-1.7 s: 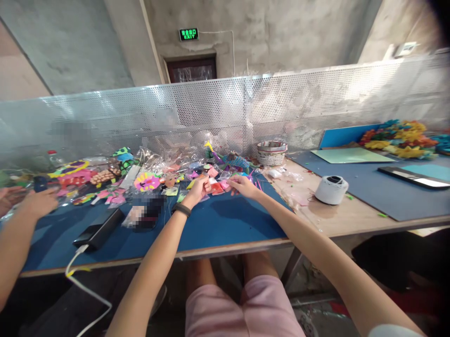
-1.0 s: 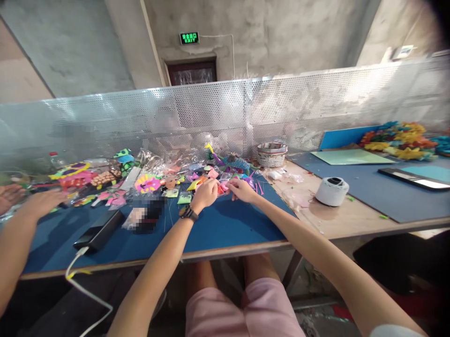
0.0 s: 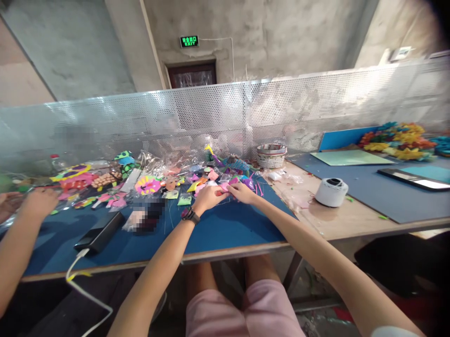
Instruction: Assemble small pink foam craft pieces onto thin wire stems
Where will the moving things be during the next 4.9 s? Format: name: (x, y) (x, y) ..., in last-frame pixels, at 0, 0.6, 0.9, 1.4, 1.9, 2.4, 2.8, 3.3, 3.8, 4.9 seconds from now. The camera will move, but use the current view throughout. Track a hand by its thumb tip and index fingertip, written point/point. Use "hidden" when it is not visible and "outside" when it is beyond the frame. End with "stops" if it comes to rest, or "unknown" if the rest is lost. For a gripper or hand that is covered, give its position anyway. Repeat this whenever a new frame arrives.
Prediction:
left hand: (229, 194)/(223, 197) (228, 196)/(222, 198) (229, 195)/(223, 198) (224, 193)/(215, 198) (224, 192)/(213, 196) (224, 196)/(213, 198) (225, 200)/(212, 200) (223, 201)/(214, 200) (225, 200)/(214, 200) (222, 195)/(216, 200)
right hand: (227, 187)/(232, 196) (226, 189)/(232, 196) (227, 188)/(233, 194) (227, 190)/(222, 189) (229, 189)/(224, 188) (226, 191)/(221, 191) (225, 194)/(224, 197) (224, 195)/(225, 199) (225, 193)/(228, 199) (226, 195)/(223, 195)

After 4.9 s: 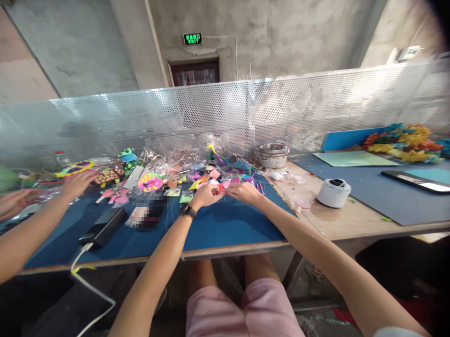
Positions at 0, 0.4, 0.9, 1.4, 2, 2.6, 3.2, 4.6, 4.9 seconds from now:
left hand: (224, 193)/(218, 198) (226, 196)/(217, 197) (225, 192)/(218, 195) (226, 198)/(224, 196) (228, 201)/(228, 192) (229, 201)/(229, 194) (229, 199)/(228, 193) stops
right hand: (228, 193)/(225, 193) (228, 191)/(226, 191) (227, 188)/(224, 187) (231, 197)/(230, 199) (233, 199)/(230, 201) (232, 201)/(231, 203) (233, 199)/(232, 200) (232, 198)/(231, 198) (233, 196)/(232, 194)

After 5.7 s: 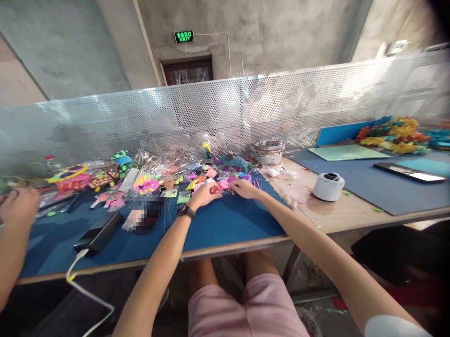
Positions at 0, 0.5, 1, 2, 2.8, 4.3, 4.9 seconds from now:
left hand: (223, 196)/(219, 191) (223, 193)/(220, 180) (220, 190)/(216, 178) (222, 192)/(218, 177) (222, 193)/(219, 186) (226, 198)/(224, 191) (225, 199)/(224, 193)
right hand: (230, 185)/(230, 193) (232, 178)/(234, 188) (235, 179)/(234, 184) (240, 179)/(235, 178) (238, 184)/(234, 183) (228, 197)/(228, 194) (228, 197)/(229, 198)

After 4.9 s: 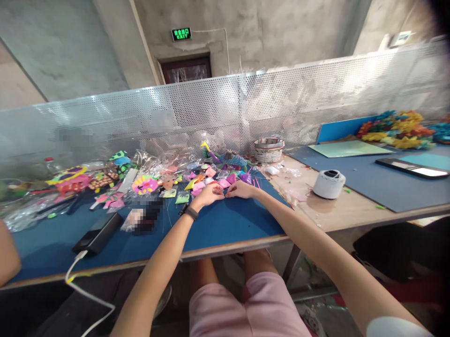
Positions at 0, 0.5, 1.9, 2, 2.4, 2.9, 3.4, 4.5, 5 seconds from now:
left hand: (224, 199)/(222, 192) (224, 199)/(223, 194) (223, 197)/(221, 192) (224, 197)/(222, 192) (224, 197)/(222, 193) (215, 186)/(212, 190) (213, 181)/(211, 191) (210, 177)/(211, 181) (203, 192)/(207, 190)
right hand: (227, 196)/(228, 197) (226, 197)/(228, 198) (226, 194)/(228, 195) (225, 194)/(228, 195) (226, 196)/(229, 196) (230, 183)/(234, 190) (227, 183)/(230, 187) (226, 183)/(236, 188) (235, 178)/(236, 181)

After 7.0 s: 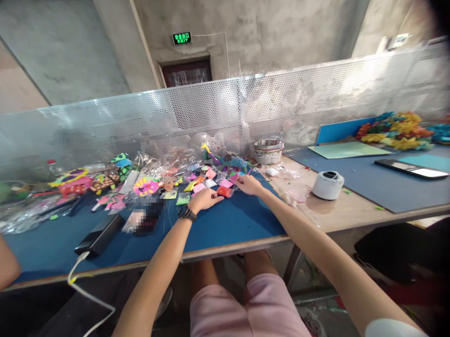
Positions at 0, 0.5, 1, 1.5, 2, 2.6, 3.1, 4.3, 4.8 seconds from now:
left hand: (223, 198)/(215, 203) (212, 200)/(215, 201) (211, 200)/(212, 203) (211, 201)/(212, 202) (210, 200)/(212, 200) (212, 202)/(211, 202) (215, 198)/(206, 194) (212, 195)/(199, 187) (210, 193)/(195, 186)

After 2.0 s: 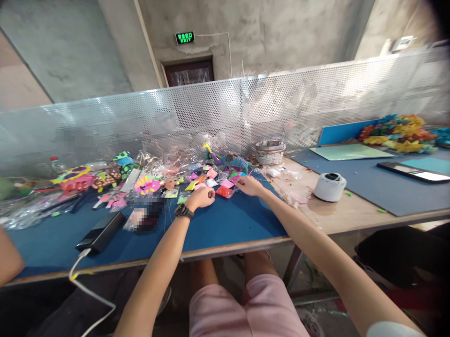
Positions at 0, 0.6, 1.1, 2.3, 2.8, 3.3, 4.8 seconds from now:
left hand: (211, 199)/(213, 199) (213, 201)/(212, 201) (216, 198)/(208, 193) (214, 195)/(200, 187) (211, 193)/(196, 186) unknown

